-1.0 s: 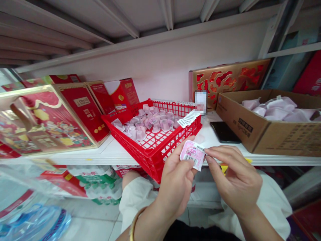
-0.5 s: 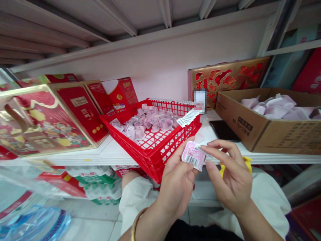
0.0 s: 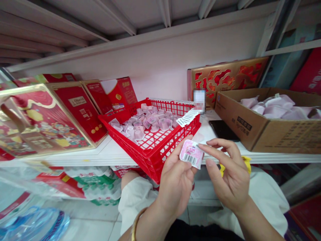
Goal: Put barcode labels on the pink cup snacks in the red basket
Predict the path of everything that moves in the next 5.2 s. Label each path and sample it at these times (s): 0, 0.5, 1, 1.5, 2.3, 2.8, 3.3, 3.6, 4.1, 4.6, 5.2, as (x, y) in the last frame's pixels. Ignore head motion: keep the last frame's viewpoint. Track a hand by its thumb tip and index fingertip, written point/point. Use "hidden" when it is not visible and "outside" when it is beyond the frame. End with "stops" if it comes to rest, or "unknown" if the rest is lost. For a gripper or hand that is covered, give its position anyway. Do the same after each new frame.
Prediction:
square pink snack cup: (192, 154) (200, 155) (275, 114) (301, 114) stops
round pink snack cup: hidden hidden hidden hidden hidden (156, 123) (157, 106) (164, 117) (163, 119) (159, 121) (163, 127)
white barcode label: (199, 146) (209, 148) (303, 110) (320, 112) stops
white barcode label: hidden hidden hidden hidden hidden hidden hidden (179, 120) (178, 121) (179, 117) (164, 122)
left hand: (193, 162)/(191, 137) (205, 162)/(198, 136) (279, 120)/(271, 100) (306, 182)/outside unknown
right hand: (208, 160)/(201, 147) (202, 164)/(209, 144) (285, 122)/(306, 98) (298, 110)/(319, 94) (177, 115)/(174, 116) (182, 125)/(180, 121) (180, 116)/(180, 119) (181, 121)/(180, 123) (181, 124)/(181, 128) (186, 118)/(184, 119) (179, 127)/(168, 126)

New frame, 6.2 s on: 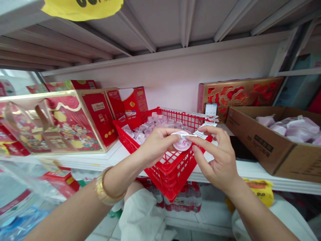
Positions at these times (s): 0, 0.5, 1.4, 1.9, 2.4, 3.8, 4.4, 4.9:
square pink snack cup: hidden hidden hidden hidden hidden (184, 137) (188, 143) (187, 144)
white barcode label: hidden hidden hidden hidden hidden (211, 133) (194, 135) (188, 135)
left hand: (185, 138)/(189, 138) (194, 141)/(195, 138) (277, 101)/(285, 96) unknown
right hand: (196, 147)/(188, 139) (190, 151)/(190, 139) outside (231, 133)/(227, 132) (221, 138)/(218, 137) (221, 136)/(218, 133) (205, 139)/(201, 137) (202, 141)/(196, 138)

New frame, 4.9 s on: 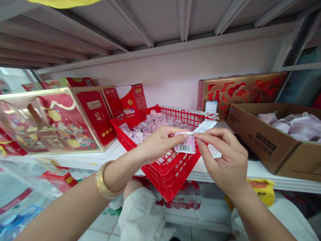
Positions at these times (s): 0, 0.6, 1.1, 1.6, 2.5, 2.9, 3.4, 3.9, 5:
square pink snack cup: (185, 143) (186, 142) (186, 142) (231, 147) hidden hidden hidden hidden hidden
white barcode label: (186, 134) (189, 133) (190, 132) (236, 135) hidden hidden hidden hidden hidden
left hand: (189, 138)/(195, 139) (188, 136)/(197, 139) (188, 135)/(194, 140) (242, 138)/(235, 151) (252, 107)/(252, 99) (190, 156)/(190, 145) (176, 165)/(168, 174) (198, 176)/(190, 174) (149, 141)/(154, 144)
right hand: (202, 141)/(195, 137) (203, 145)/(196, 135) (204, 147)/(197, 137) (226, 164)/(242, 136) outside (255, 147)/(250, 143) (229, 161)/(225, 159) (227, 160)/(225, 159) (217, 144)/(217, 140)

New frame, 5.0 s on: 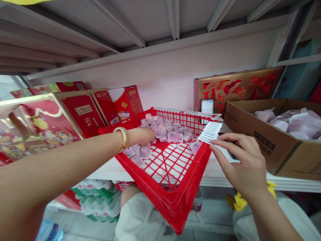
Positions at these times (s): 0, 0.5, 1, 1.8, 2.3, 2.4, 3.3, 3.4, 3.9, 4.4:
square pale pink snack cup: hidden hidden hidden (199, 152) (209, 162) (206, 160) (203, 166) (204, 165) (204, 165) (246, 159)
white barcode label: hidden (204, 141) (217, 149) (239, 158) (237, 164) (236, 162) (216, 159) (216, 157) (215, 158) (268, 160)
right hand: (213, 147)/(213, 143) (213, 143)/(213, 144) (228, 155)/(226, 154) (247, 172)/(253, 167) (247, 179)/(254, 174) (245, 178)/(252, 174) (224, 180)/(222, 170) (224, 181)/(220, 168) (227, 181)/(222, 169) (242, 177)/(270, 155)

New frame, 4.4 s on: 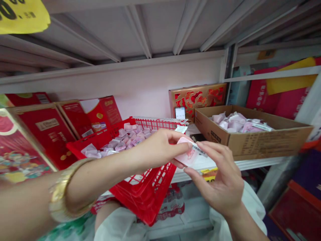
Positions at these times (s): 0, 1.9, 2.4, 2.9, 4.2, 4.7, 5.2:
square pink snack cup: hidden hidden hidden hidden (182, 165) (185, 173) (185, 165)
white barcode label: hidden hidden hidden hidden (199, 172) (196, 165) (193, 163)
left hand: (194, 149)/(199, 152) (152, 148)/(152, 150) (155, 148)/(155, 151) unknown
right hand: (187, 165)/(196, 146) (192, 145)/(189, 143) (193, 149)/(190, 146) (192, 156)/(189, 154) (207, 173)/(208, 175) (201, 171)/(202, 165) (198, 171)/(200, 167)

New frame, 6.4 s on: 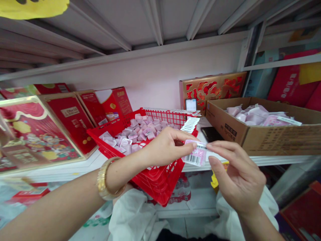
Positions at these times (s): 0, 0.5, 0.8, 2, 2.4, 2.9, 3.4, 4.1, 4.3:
square pink snack cup: (195, 153) (195, 153) (195, 152) (246, 129) hidden hidden hidden hidden hidden
white barcode label: (202, 145) (203, 145) (203, 143) (258, 121) hidden hidden hidden hidden hidden
white barcode label: hidden hidden hidden hidden hidden hidden (185, 131) (185, 129) (187, 121)
left hand: (198, 147)/(203, 151) (197, 146)/(203, 150) (198, 147)/(201, 148) (248, 121)/(259, 126) (245, 92)/(247, 84) (163, 128)/(168, 127) (158, 141)/(167, 139) (168, 124)/(172, 122) (172, 119)/(177, 118)
right hand: (209, 160)/(206, 149) (210, 160)/(204, 149) (208, 162)/(203, 148) (245, 140)/(254, 124) (245, 103)/(250, 94) (209, 120)/(207, 117) (192, 134)/(192, 130) (190, 129)/(190, 131) (192, 124)/(191, 126)

